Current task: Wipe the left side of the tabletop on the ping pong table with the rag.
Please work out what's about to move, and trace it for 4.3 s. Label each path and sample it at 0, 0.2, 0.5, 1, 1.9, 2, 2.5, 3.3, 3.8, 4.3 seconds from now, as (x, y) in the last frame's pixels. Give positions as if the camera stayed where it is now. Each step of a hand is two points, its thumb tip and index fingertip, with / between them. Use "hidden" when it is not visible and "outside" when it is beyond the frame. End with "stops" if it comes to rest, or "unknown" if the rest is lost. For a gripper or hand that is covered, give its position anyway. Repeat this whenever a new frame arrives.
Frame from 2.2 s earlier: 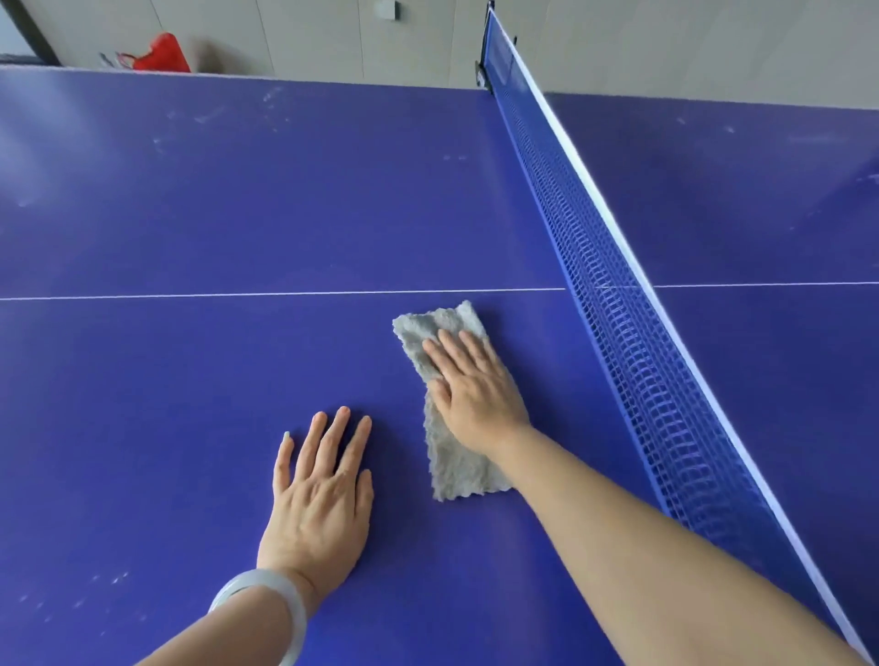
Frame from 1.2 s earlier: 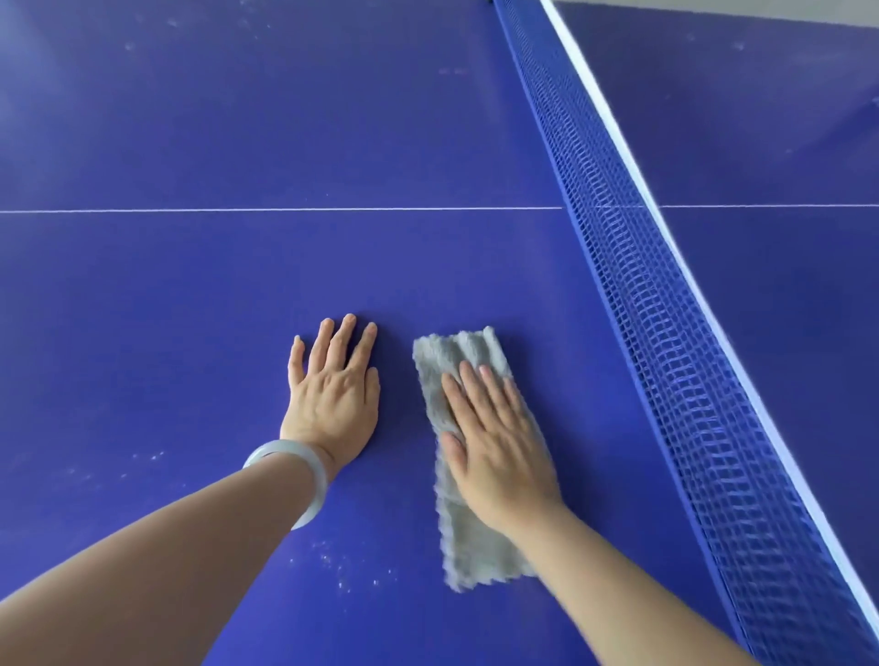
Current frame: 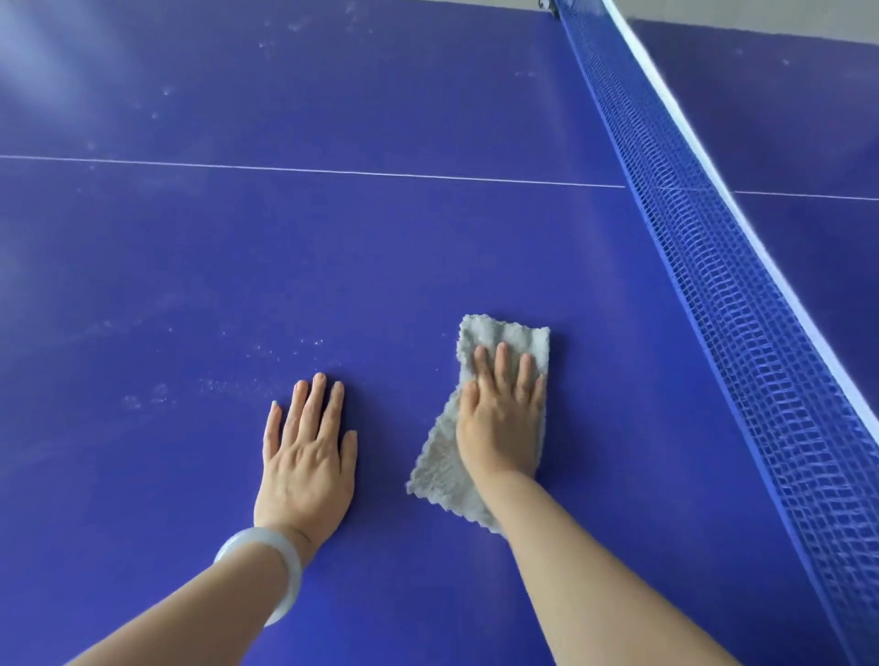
gray rag: (492, 419) (474, 431) (521, 398) (512, 413) (626, 469) (620, 473) (612, 505) (462, 611) (562, 623) outside
left hand: (346, 431)/(332, 384) (343, 432)/(332, 383) (342, 429)/(330, 382) (342, 428)/(328, 381) (342, 430)/(328, 382) (342, 430)/(328, 383) (325, 436)/(335, 398) (314, 524)/(323, 466) (282, 534)/(319, 467) (282, 532)/(319, 470)
right hand: (473, 380)/(486, 346) (445, 412)/(446, 366) (499, 365)/(529, 339) (492, 378)/(524, 346) (605, 432)/(616, 396) (600, 432)/(626, 401) (593, 469)/(609, 431) (440, 565)/(485, 521) (542, 597)/(583, 555) (691, 633)/(697, 566)

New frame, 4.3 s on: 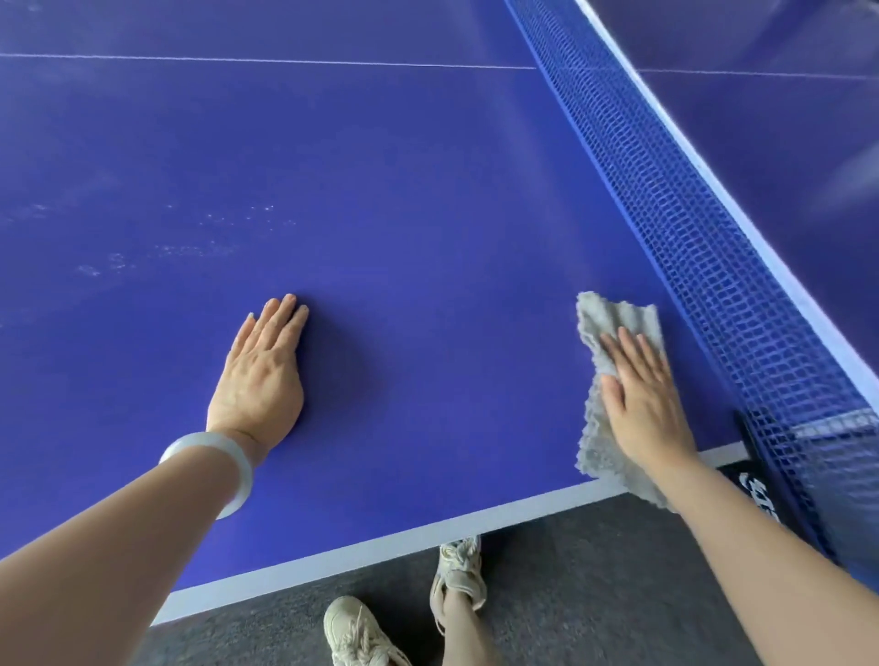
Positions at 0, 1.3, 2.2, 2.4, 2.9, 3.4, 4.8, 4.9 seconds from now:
gray rag: (629, 398) (501, 275) (436, 177) (460, 217) (400, 186) (488, 171) (456, 207) (376, 219)
left hand: (269, 355)/(292, 302) (303, 281)/(289, 250) (338, 212)/(323, 190) (335, 215)/(323, 190) (338, 216)/(325, 193) (291, 153)/(269, 120) (282, 173)/(280, 138) (276, 168)/(280, 138)
right hand: (610, 369)/(614, 335) (477, 248)/(488, 221) (413, 158)/(415, 129) (434, 207)/(418, 183) (373, 174)/(366, 148) (464, 147)/(481, 124) (434, 179)/(456, 161) (352, 195)/(377, 175)

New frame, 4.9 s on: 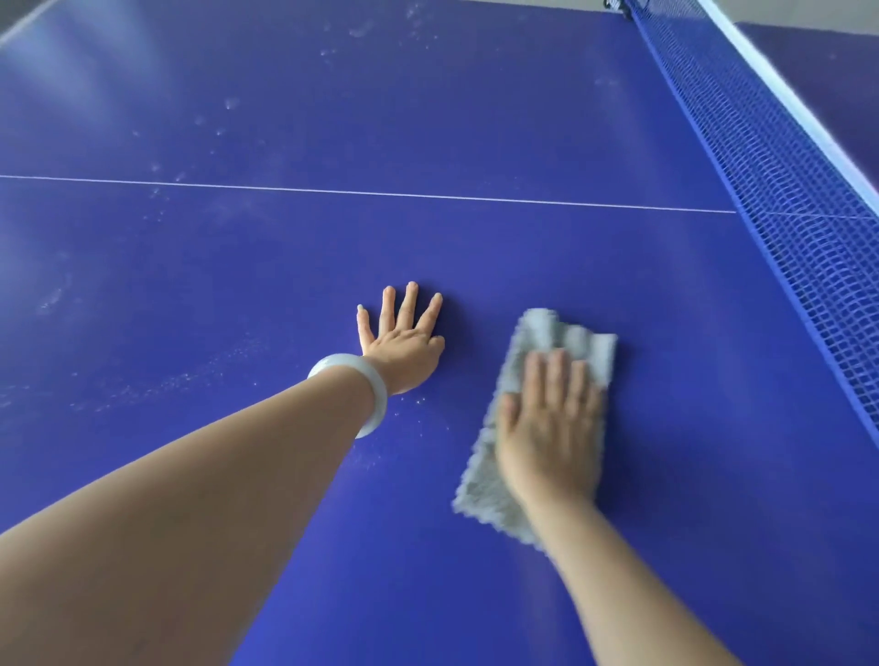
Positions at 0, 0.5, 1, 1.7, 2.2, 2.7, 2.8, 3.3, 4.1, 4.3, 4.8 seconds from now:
gray rag: (543, 426) (493, 456) (306, 468) (340, 471) (316, 487) (289, 454) (223, 403) (261, 459) (284, 326) (367, 431) (314, 334)
left hand: (428, 335)/(435, 295) (530, 434)/(523, 379) (343, 431)/(324, 378) (369, 430)/(331, 387) (352, 447)/(331, 392) (328, 438)/(337, 379) (255, 373)/(254, 322) (297, 457)/(316, 393) (312, 299)/(305, 256) (411, 417)/(418, 357) (344, 309)/(332, 266)
right hand: (520, 395)/(546, 361) (587, 385)/(606, 344) (541, 408)/(539, 361) (547, 400)/(564, 353) (549, 396)/(567, 355) (423, 327)/(460, 295) (425, 327)/(462, 296) (428, 321)/(462, 293) (433, 312)/(460, 291) (434, 313)/(460, 291) (482, 307)/(504, 276)

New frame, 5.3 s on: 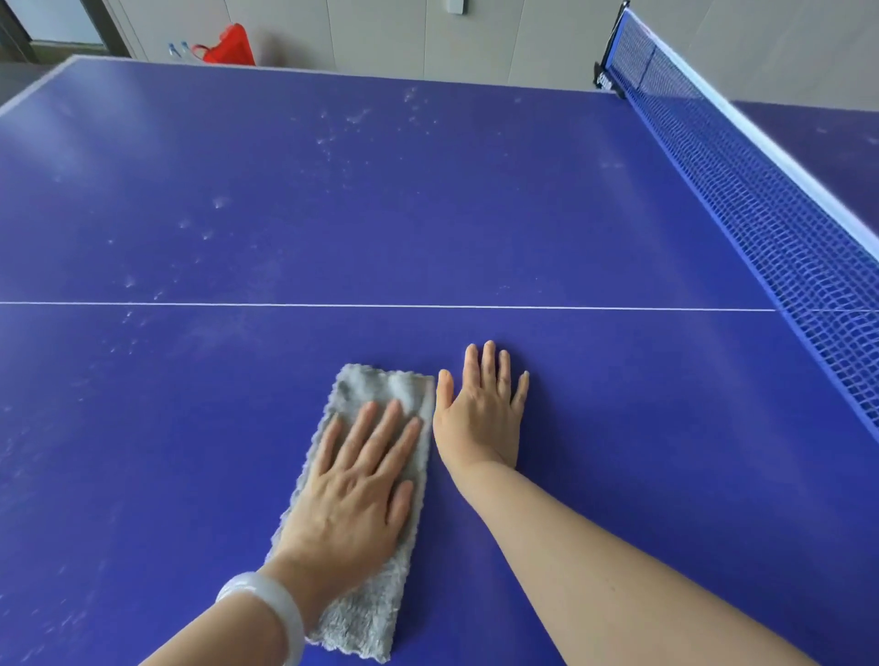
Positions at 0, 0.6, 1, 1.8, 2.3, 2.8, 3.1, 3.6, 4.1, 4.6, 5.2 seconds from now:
gray rag: (360, 508) (316, 445) (326, 372) (351, 421) (331, 399) (274, 378) (360, 491) (327, 478) (272, 461) (247, 398) (90, 458)
left hand: (402, 478)/(409, 419) (360, 419)/(359, 370) (365, 349)/(367, 311) (395, 399)/(391, 362) (376, 377)/(368, 337) (312, 347)/(302, 312) (388, 524)/(395, 470) (367, 474)/(365, 421) (309, 425)/(302, 372) (272, 370)/(279, 324) (123, 414)/(107, 362)
right hand: (447, 372)/(478, 342) (447, 372)/(476, 342) (448, 372)/(475, 339) (446, 373)/(476, 339) (444, 371)/(476, 340) (444, 373)/(475, 340) (443, 373)/(475, 341) (443, 375)/(477, 343) (422, 398)/(449, 355) (352, 393)/(386, 360) (347, 398)/(386, 365)

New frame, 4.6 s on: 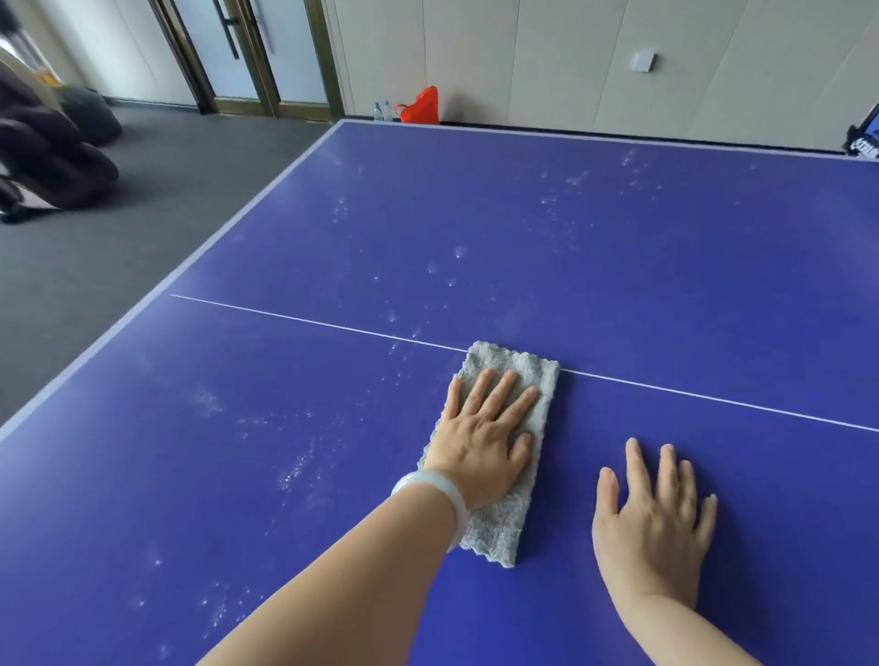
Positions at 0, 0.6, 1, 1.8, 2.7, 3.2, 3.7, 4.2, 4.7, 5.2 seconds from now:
gray rag: (494, 450) (370, 476) (480, 575) (378, 582) (365, 607) outside outside outside outside outside
left hand: (524, 430)/(531, 384) (399, 443)/(391, 392) (513, 546)/(513, 478) (415, 549)/(398, 481) (405, 582)/(394, 513) outside outside outside outside outside
right hand: (607, 474)/(638, 444) (602, 479)/(638, 450) (603, 477)/(637, 447) (607, 470)/(630, 444) outside outside outside outside outside outside

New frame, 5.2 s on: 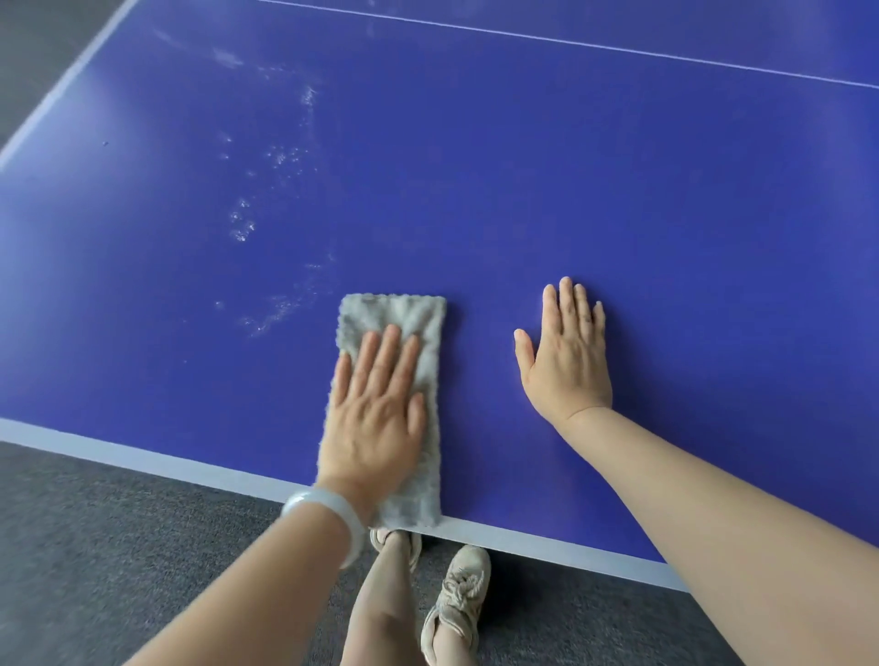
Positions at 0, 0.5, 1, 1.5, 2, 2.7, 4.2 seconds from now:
gray rag: (386, 409) (381, 407) (279, 393) (203, 372) (221, 386) (44, 360) (296, 309)
left hand: (415, 395)/(410, 340) (408, 387)/(400, 333) (302, 372)/(275, 322) (227, 355)/(221, 305) (250, 372)/(260, 320) (68, 333)/(56, 288) (324, 299)/(348, 261)
right hand: (521, 332)/(555, 289) (448, 389)/(469, 346) (430, 393)/(457, 349) (432, 392)/(457, 346) (430, 394)/(456, 350) (322, 308)/(356, 281) (317, 293)/(362, 273)

